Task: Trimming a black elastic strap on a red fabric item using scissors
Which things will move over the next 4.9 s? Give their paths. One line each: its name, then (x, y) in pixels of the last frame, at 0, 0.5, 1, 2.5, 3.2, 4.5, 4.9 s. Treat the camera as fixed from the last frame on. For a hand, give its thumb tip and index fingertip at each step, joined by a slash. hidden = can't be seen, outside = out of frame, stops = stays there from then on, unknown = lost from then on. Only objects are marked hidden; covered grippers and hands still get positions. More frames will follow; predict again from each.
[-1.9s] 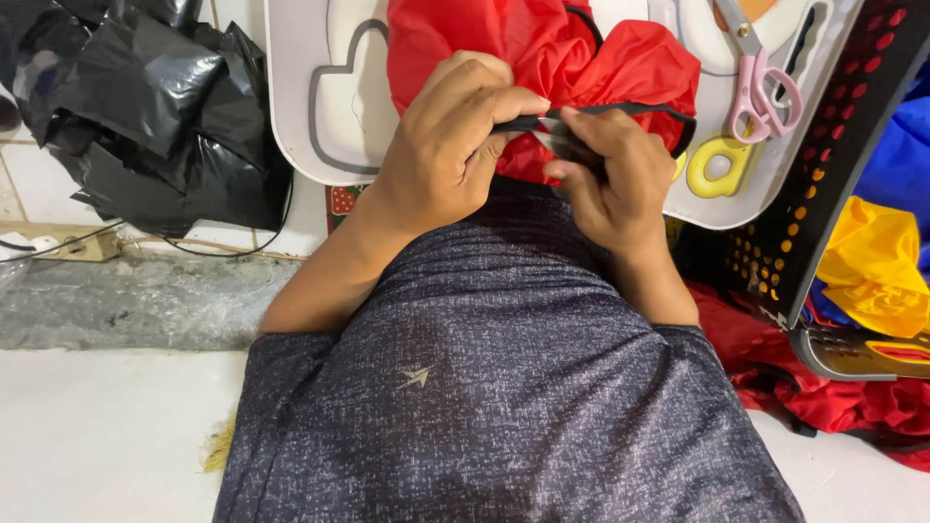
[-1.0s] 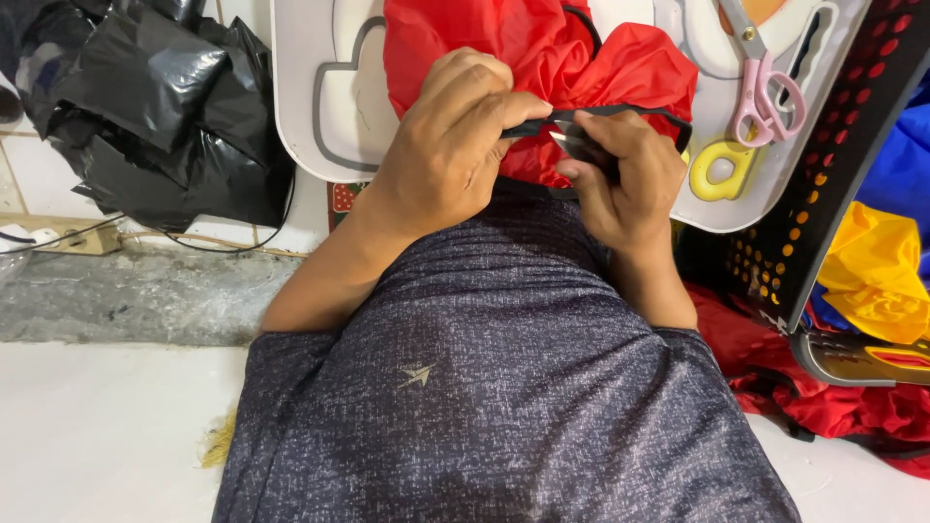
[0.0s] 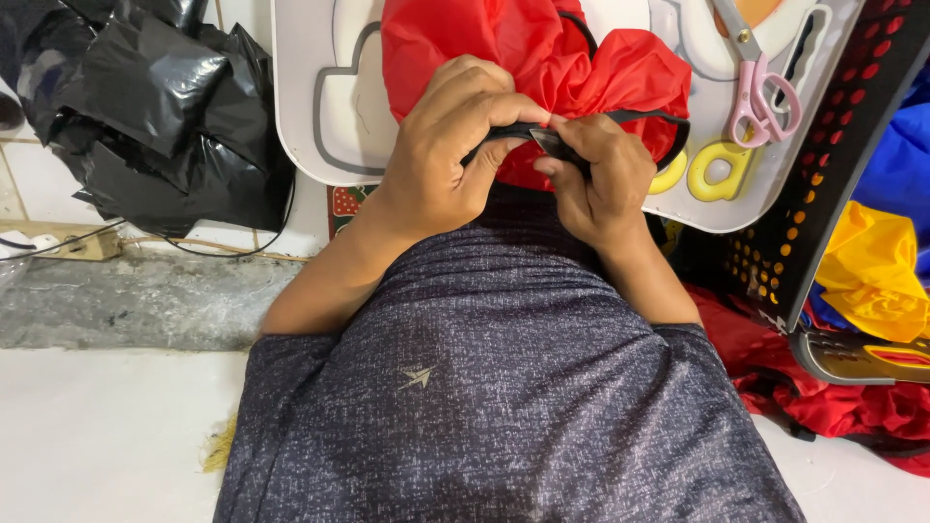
red fabric cover with black elastic strap: (539, 76) (538, 78) (533, 79) (542, 63) (586, 90) (693, 120) (690, 117)
black thread snips: (564, 148) (576, 150) (562, 147) (600, 141) (773, 49) (793, 130) (762, 122)
left hand: (526, 136)/(542, 123) (533, 136)/(545, 122) (508, 126)/(539, 117) (551, 158)/(556, 102) (630, 113)/(738, 9) (754, 85)/(783, 55) (731, 92)/(773, 61)
right hand: (529, 158)/(563, 130) (540, 163)/(572, 126) (539, 160)/(563, 130) (574, 152)/(602, 117) (720, 55)/(715, 39) (757, 131)/(835, 89) (736, 124)/(805, 85)

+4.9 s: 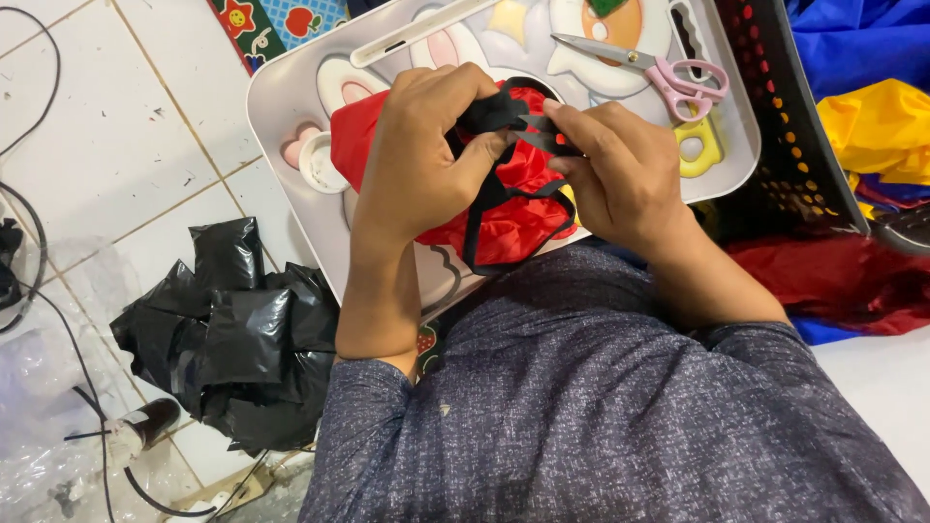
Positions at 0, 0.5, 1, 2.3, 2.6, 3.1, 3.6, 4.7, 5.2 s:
red fabric cover with black elastic strap: (484, 177) (486, 177) (489, 175) (502, 148) (505, 149) (503, 150) (502, 151) (491, 151) (487, 147)
black thread snips: (555, 139) (548, 147) (554, 148) (564, 130) (564, 127) (567, 126) (565, 123) (560, 103) (564, 113)
left hand: (502, 145)/(499, 119) (504, 160)/(502, 133) (505, 163)/(507, 132) (523, 110)/(516, 120) (518, 108)/(516, 118) (517, 106)/(512, 126) (505, 105)/(508, 128) (529, 97)/(520, 110) (502, 95)/(504, 87)
right hand: (546, 149)/(553, 106) (550, 156)/(548, 118) (556, 154)/(558, 120) (549, 147)/(570, 104) (553, 140)/(572, 106) (554, 144)/(574, 98) (557, 137)/(571, 100) (561, 117)/(569, 82) (551, 132)/(571, 88)

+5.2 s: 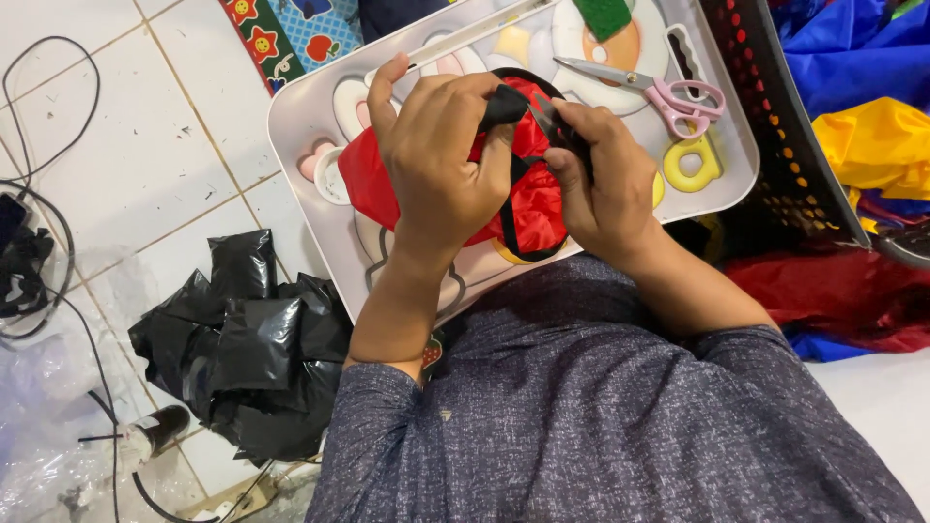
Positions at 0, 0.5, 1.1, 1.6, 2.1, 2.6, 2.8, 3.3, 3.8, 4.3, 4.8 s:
red fabric cover with black elastic strap: (487, 164) (483, 166) (485, 168) (497, 176) (501, 177) (501, 181) (501, 180) (497, 175) (497, 181) stops
black thread snips: (559, 131) (556, 129) (559, 127) (587, 120) (578, 138) (563, 136) (562, 136) (580, 130) (591, 123) (560, 133) (564, 133)
left hand: (499, 117)/(500, 108) (501, 114)/(496, 115) (503, 125)/(509, 99) (537, 157)/(533, 110) (523, 128)/(516, 117) (520, 131)/(513, 122) (523, 131)/(516, 123) (526, 126)/(526, 120) (524, 131)/(518, 124) (522, 129)/(513, 122) (524, 133)/(516, 130)
right hand: (549, 149)/(565, 108) (547, 147)/(559, 110) (551, 141)/(557, 107) (555, 136)/(577, 94) (560, 154)/(579, 106) (545, 150)/(560, 111) (546, 152)/(565, 113) (563, 143)/(577, 105) (574, 139)/(587, 99) (546, 148)/(561, 106) (557, 150)/(568, 113)

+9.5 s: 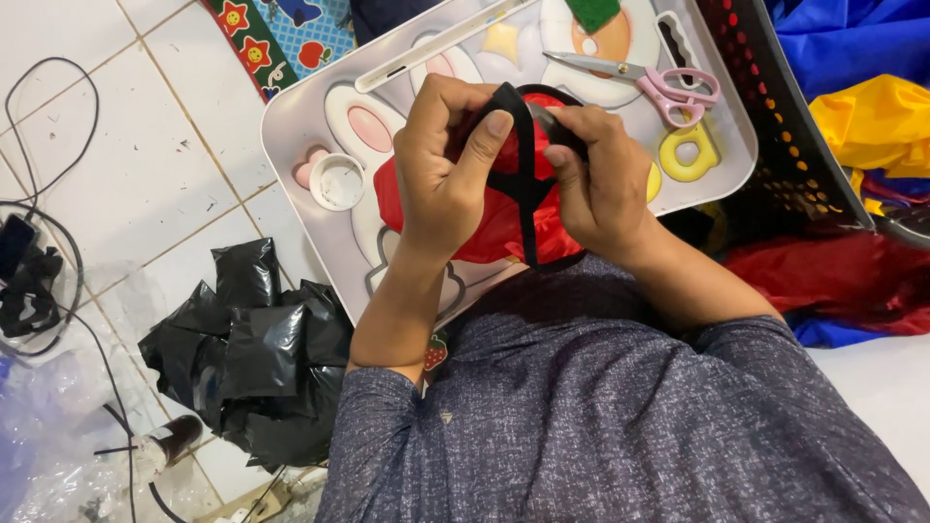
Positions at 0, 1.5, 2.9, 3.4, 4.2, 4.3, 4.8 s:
red fabric cover with black elastic strap: (491, 183) (519, 177) (514, 173) (511, 163) (515, 155) stops
black thread snips: (559, 134) (634, 145) (642, 108) (640, 157) (600, 137) (595, 141) (589, 147)
left hand: (507, 119)/(498, 112) (570, 146)/(571, 120) (529, 152)/(530, 140) (528, 149)/(535, 131) (522, 134)/(535, 130) stops
right hand: (551, 145)/(562, 111) (564, 143)/(584, 131) (590, 128)/(589, 118) (567, 142)/(592, 136) (585, 162)/(600, 114) (585, 166)/(598, 119) (573, 169)/(585, 132)

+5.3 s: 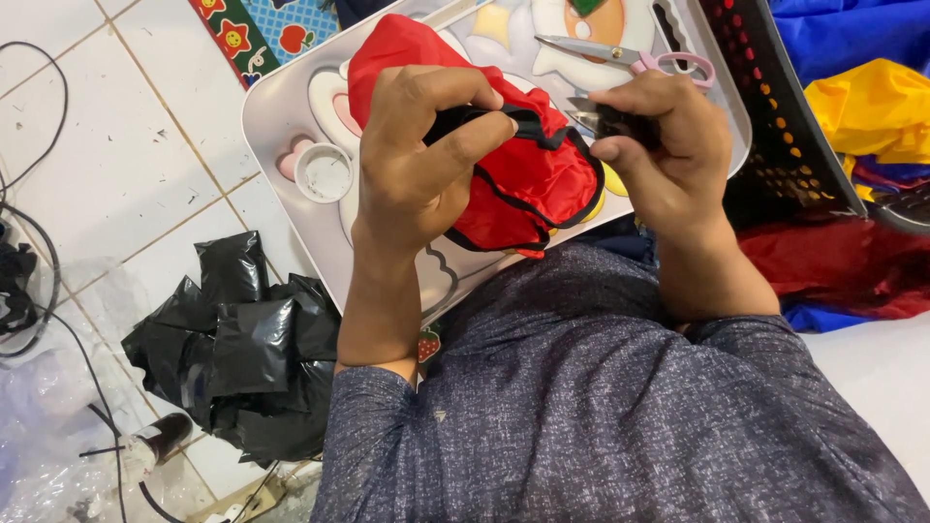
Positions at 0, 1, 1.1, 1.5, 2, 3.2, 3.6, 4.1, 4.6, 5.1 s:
red fabric cover with black elastic strap: (491, 150) (494, 148) (494, 146) (500, 152) (501, 168) (473, 179) (458, 185) (418, 174) (402, 188) (414, 190)
black thread snips: (610, 121) (638, 102) (634, 115) (624, 120) (590, 147) (567, 167) (558, 163) (484, 186) (454, 214) (459, 216)
left hand: (505, 131)/(513, 129) (503, 116)/(498, 112) (505, 118)/(503, 113) (492, 138)/(499, 93) (512, 133)/(519, 125) (486, 137)/(487, 142) (468, 161)/(461, 149) (396, 189)/(384, 211) (393, 216)/(373, 236) (405, 222)/(377, 237)
right hand: (584, 147)/(604, 106) (605, 122)/(640, 72) (565, 143)/(608, 82) (574, 102)/(585, 90) (537, 144)/(549, 103) (512, 156)/(518, 138) (510, 156)/(511, 147) (479, 201)/(476, 169) (455, 227)/(447, 201) (461, 227)/(457, 206)

